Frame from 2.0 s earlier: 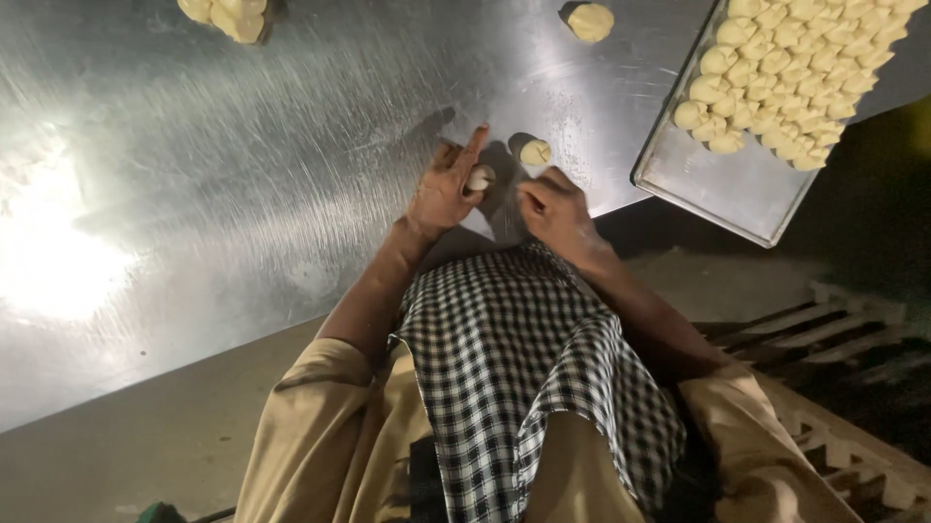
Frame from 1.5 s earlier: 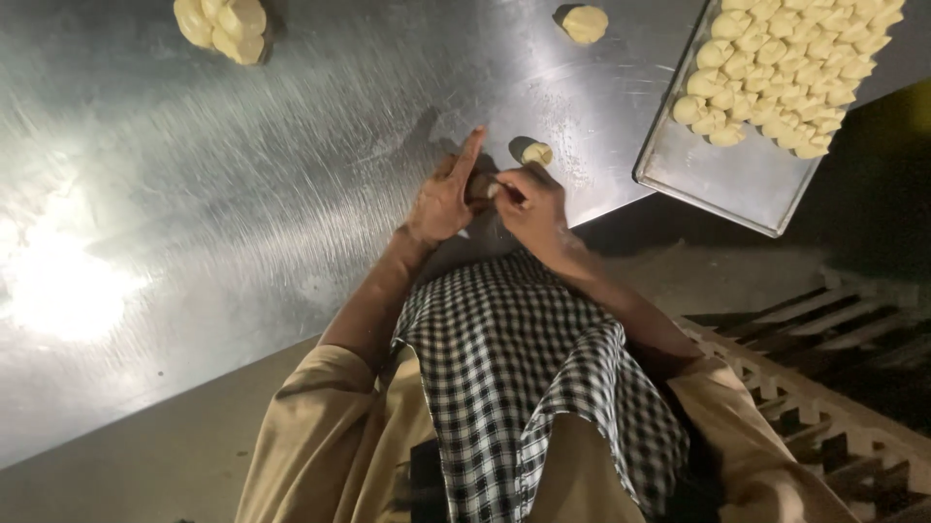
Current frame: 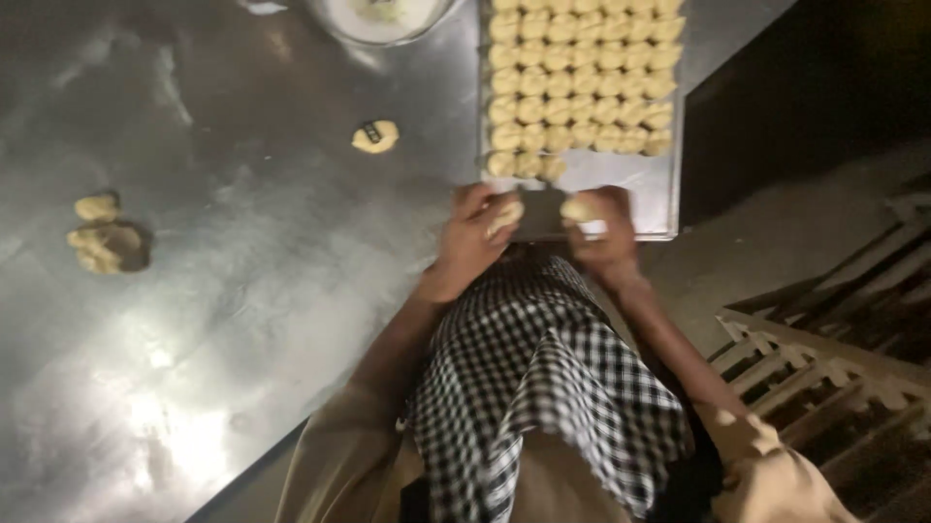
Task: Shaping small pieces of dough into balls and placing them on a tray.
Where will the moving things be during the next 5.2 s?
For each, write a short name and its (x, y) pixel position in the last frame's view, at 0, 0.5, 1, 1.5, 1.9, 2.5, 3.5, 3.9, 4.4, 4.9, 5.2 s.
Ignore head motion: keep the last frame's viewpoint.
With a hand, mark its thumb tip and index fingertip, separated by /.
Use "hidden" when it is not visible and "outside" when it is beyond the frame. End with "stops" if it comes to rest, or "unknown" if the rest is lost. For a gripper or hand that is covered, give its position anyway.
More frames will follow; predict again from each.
small dough ball: (579, 211) (663, 197) (641, 158) (641, 145) (617, 155) (571, 174) stops
small dough ball: (506, 214) (603, 176) (617, 159) (621, 142) (593, 154) (541, 175) stops
small dough ball: hidden hidden hidden hidden hidden hidden (421, 265) (342, 199) (427, 260) (331, 210) (404, 274)
small dough ball: hidden hidden hidden hidden hidden hidden (290, 368) (282, 258) (294, 393) (286, 271) (310, 366)
left hand: (513, 224)/(514, 195) (589, 200)/(602, 158) (592, 179)/(611, 122) (601, 177)/(598, 121) (422, 269)/(391, 256) (153, 282)/(101, 266) (322, 352)/(296, 346) (298, 235)/(283, 235) (312, 378)/(293, 372) (295, 255)/(287, 250) (325, 351)/(315, 349)
right hand: (570, 221)/(579, 196) (645, 211)/(659, 182) (622, 177)/(642, 152) (626, 171)/(644, 140) (630, 174)/(639, 156) (451, 292)/(451, 269) (405, 273)/(402, 258) (317, 206)/(316, 192) (415, 282)/(402, 267) (310, 217)/(303, 199) (391, 281)/(378, 269)

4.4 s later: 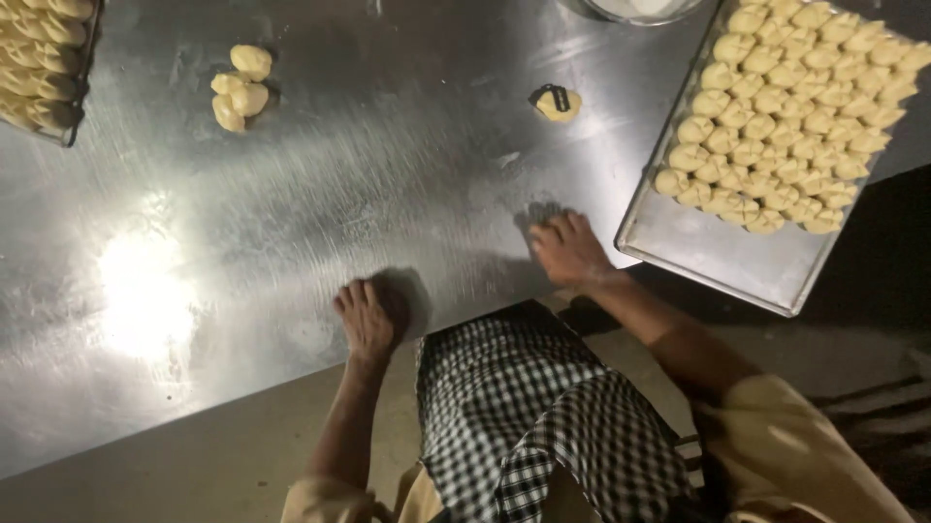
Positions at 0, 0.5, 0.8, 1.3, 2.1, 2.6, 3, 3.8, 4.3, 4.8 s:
small dough ball: (560, 240) (502, 154) (533, 243) (529, 144) (530, 174) (560, 233) (517, 156) (519, 185) (553, 186) (528, 202)
small dough ball: (367, 308) (427, 190) (400, 289) (389, 205) (378, 217) (369, 296) (400, 202) (430, 227) (408, 242) (415, 241)
left hand: (389, 302)/(372, 288) (444, 180)/(437, 173) (420, 282)/(410, 276) (401, 193)/(397, 185) (391, 206)/(384, 195) (398, 290)/(381, 274) (420, 196)/(407, 184) (448, 214)/(440, 204) (429, 232)/(418, 221) (516, 223)/(501, 188)
right hand: (538, 255)/(531, 236) (478, 152)/(483, 133) (518, 245)/(509, 228) (506, 135)/(511, 125) (512, 165)/(513, 151) (534, 245)/(533, 245) (497, 151)/(507, 142) (510, 173)/(513, 162) (538, 174)/(550, 163) (558, 125)/(582, 94)

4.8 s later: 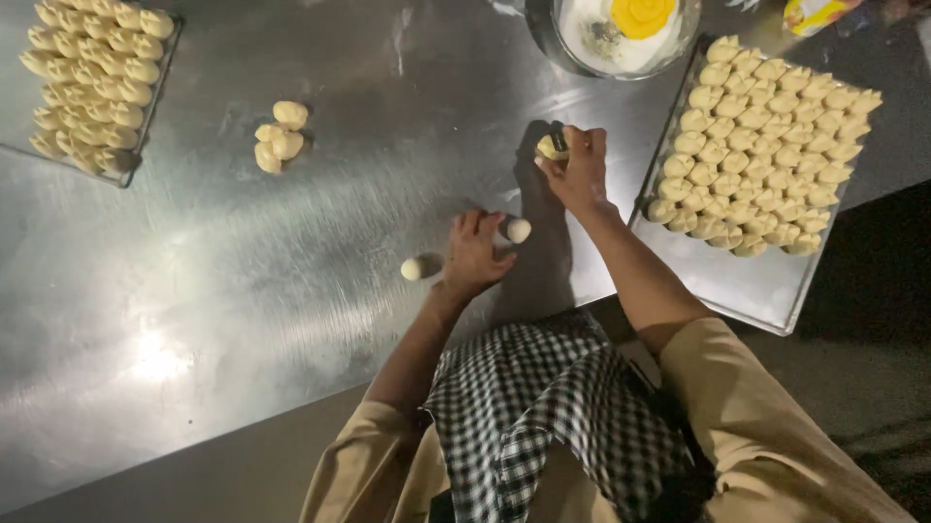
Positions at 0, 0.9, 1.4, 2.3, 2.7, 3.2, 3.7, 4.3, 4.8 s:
razor blade: (559, 142) (558, 210) (558, 249) (576, 256) (494, 274) hidden hidden (568, 167) (536, 142)
small dough ball: (518, 230) (512, 246) (521, 247) (525, 248) (525, 248) (525, 248) (525, 248) (525, 248) (516, 252)
small dough ball: (413, 269) (413, 269) (413, 269) (446, 270) (460, 270) (457, 278) (454, 295) (455, 285) (451, 275)
left hand: (507, 249)/(492, 218) (519, 257)/(525, 199) (533, 276)/(525, 200) (456, 275)/(460, 225) (464, 280)/(463, 233) (452, 288)/(451, 229) (461, 308)/(441, 246) (470, 308)/(448, 248) (465, 293)/(463, 265)
right hand: (543, 159)/(563, 131) (526, 249)/(524, 242) (564, 253)/(564, 245) (590, 265)/(589, 257) (507, 278)/(506, 268) (475, 280)/(465, 270) (469, 291)/(464, 282) (576, 176)/(577, 167) (510, 258)/(512, 231)

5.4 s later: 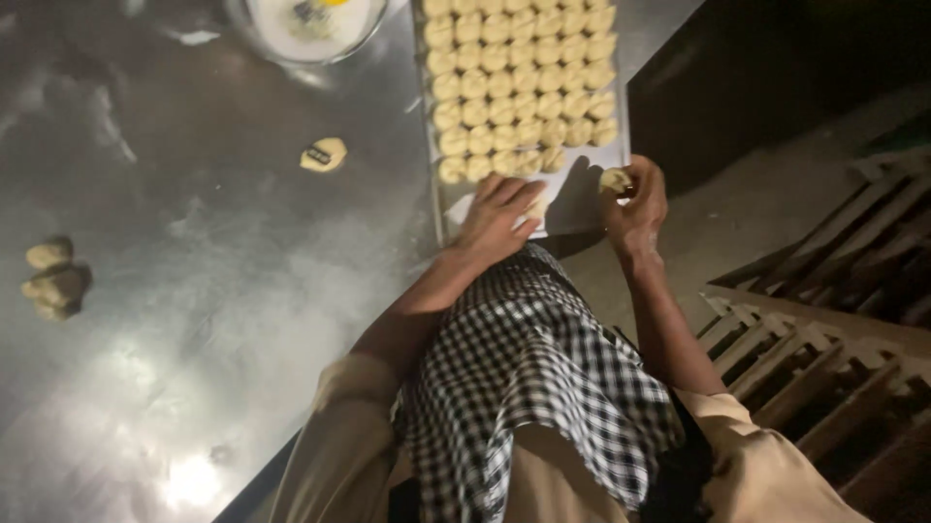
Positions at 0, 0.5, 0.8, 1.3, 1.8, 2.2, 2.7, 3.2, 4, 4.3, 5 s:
small dough ball: (615, 182) (648, 150) (647, 143) (503, 188) (272, 262) stops
small dough ball: (532, 208) (583, 168) (568, 136) stops
small dough ball: hidden hidden hidden hidden hidden (62, 320) (343, 303) (321, 232) (296, 214) (259, 245) (240, 212)
small dough ball: hidden hidden hidden hidden hidden (43, 330) (258, 377) (215, 322) (207, 302) (243, 287) (195, 282)
left hand: (536, 223)/(539, 188) (578, 178)/(589, 156) (567, 194)/(572, 152) (263, 291)/(223, 286) (92, 280)/outside (59, 303)/(41, 322) (287, 385)/(265, 361) (232, 303)/(216, 303) (221, 291)/(207, 281) (247, 272)/(241, 267) (212, 271)/(194, 264)
right hand: (606, 183)/(622, 163) (601, 180)/(617, 154) (602, 176)/(614, 153) (638, 128)/(637, 133) (428, 246)/(431, 235) (400, 291)/(401, 278) (336, 315)/(335, 296) (296, 239)/(294, 220) (274, 222)/(265, 205) (250, 250)/(229, 237) (222, 224)/(211, 211)

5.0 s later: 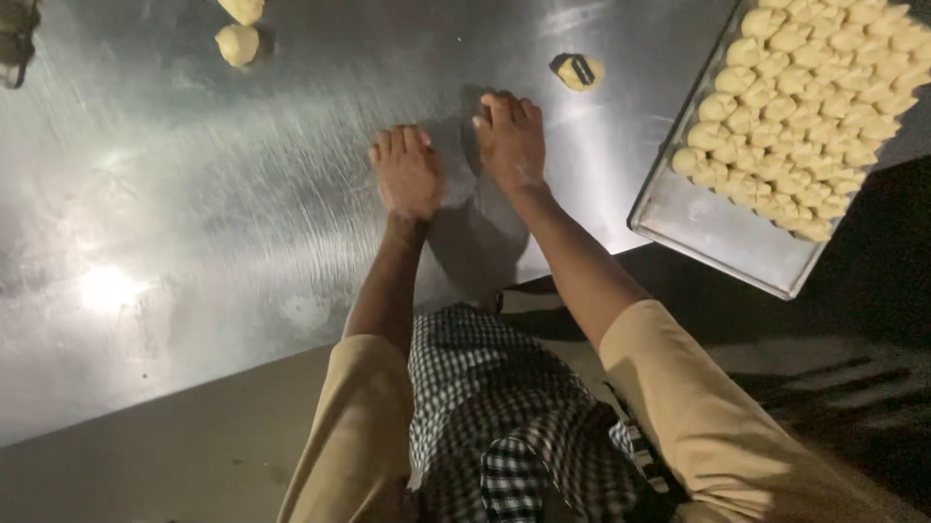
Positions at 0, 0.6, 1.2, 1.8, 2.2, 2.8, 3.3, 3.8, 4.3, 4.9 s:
small dough ball: (508, 126) (548, 190) (550, 228) (506, 149) (554, 185) (506, 203) (543, 143) (566, 232) (530, 172) (512, 202)
small dough ball: (406, 160) (373, 230) (382, 280) (434, 182) (374, 240) (408, 228) (396, 183) (385, 267) (440, 198) (390, 213)
left hand: (429, 160)/(416, 144) (387, 223)/(382, 208) (411, 268)/(398, 254) (452, 175)/(443, 160) (398, 232)/(383, 220) (424, 216)/(418, 206) (421, 175)/(410, 163) (417, 260)/(407, 248) (458, 193)/(451, 176) (476, 224)/(472, 184)
right hand: (479, 126)/(484, 110) (525, 185)/(524, 168) (520, 223)/(517, 205) (491, 138)/(494, 128) (528, 184)/(527, 169) (484, 196)/(484, 179) (525, 131)/(526, 123) (540, 223)/(539, 208) (516, 161)/(524, 146) (552, 135)/(571, 106)

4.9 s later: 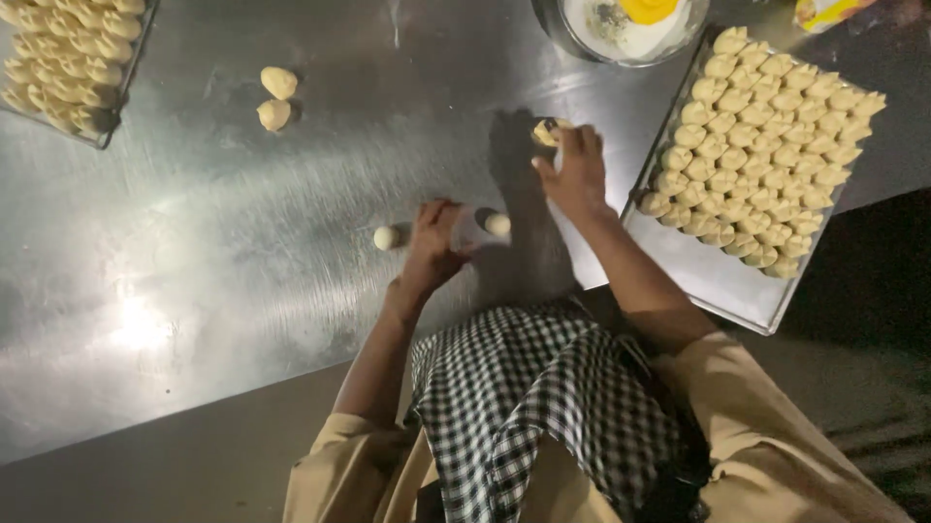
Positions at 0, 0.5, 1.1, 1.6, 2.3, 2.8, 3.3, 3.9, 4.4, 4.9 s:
razor blade: (554, 129) hidden hidden (498, 229) (544, 251) (486, 260) hidden hidden (582, 153) (559, 120)
small dough ball: (387, 237) (387, 237) (387, 237) (387, 237) (387, 237) (455, 254) (456, 263) (451, 269) (453, 269) (446, 254)
left hand: (464, 244)/(459, 207) (492, 233)/(489, 211) (476, 234)/(489, 172) (493, 251)/(481, 176) (461, 263)/(460, 203) (458, 269)/(459, 236) (451, 271)/(456, 218) (451, 283)/(447, 219) (458, 291)/(448, 231) (462, 271)/(455, 244)
right hand: (533, 167)/(548, 142) (550, 192)/(542, 182) (493, 223)/(491, 215) (517, 233)/(515, 224) (557, 260)/(558, 252) (500, 264)/(499, 254) (473, 271)/(469, 263) (463, 270)/(458, 260) (588, 162)/(593, 154) (492, 243)/(490, 209)

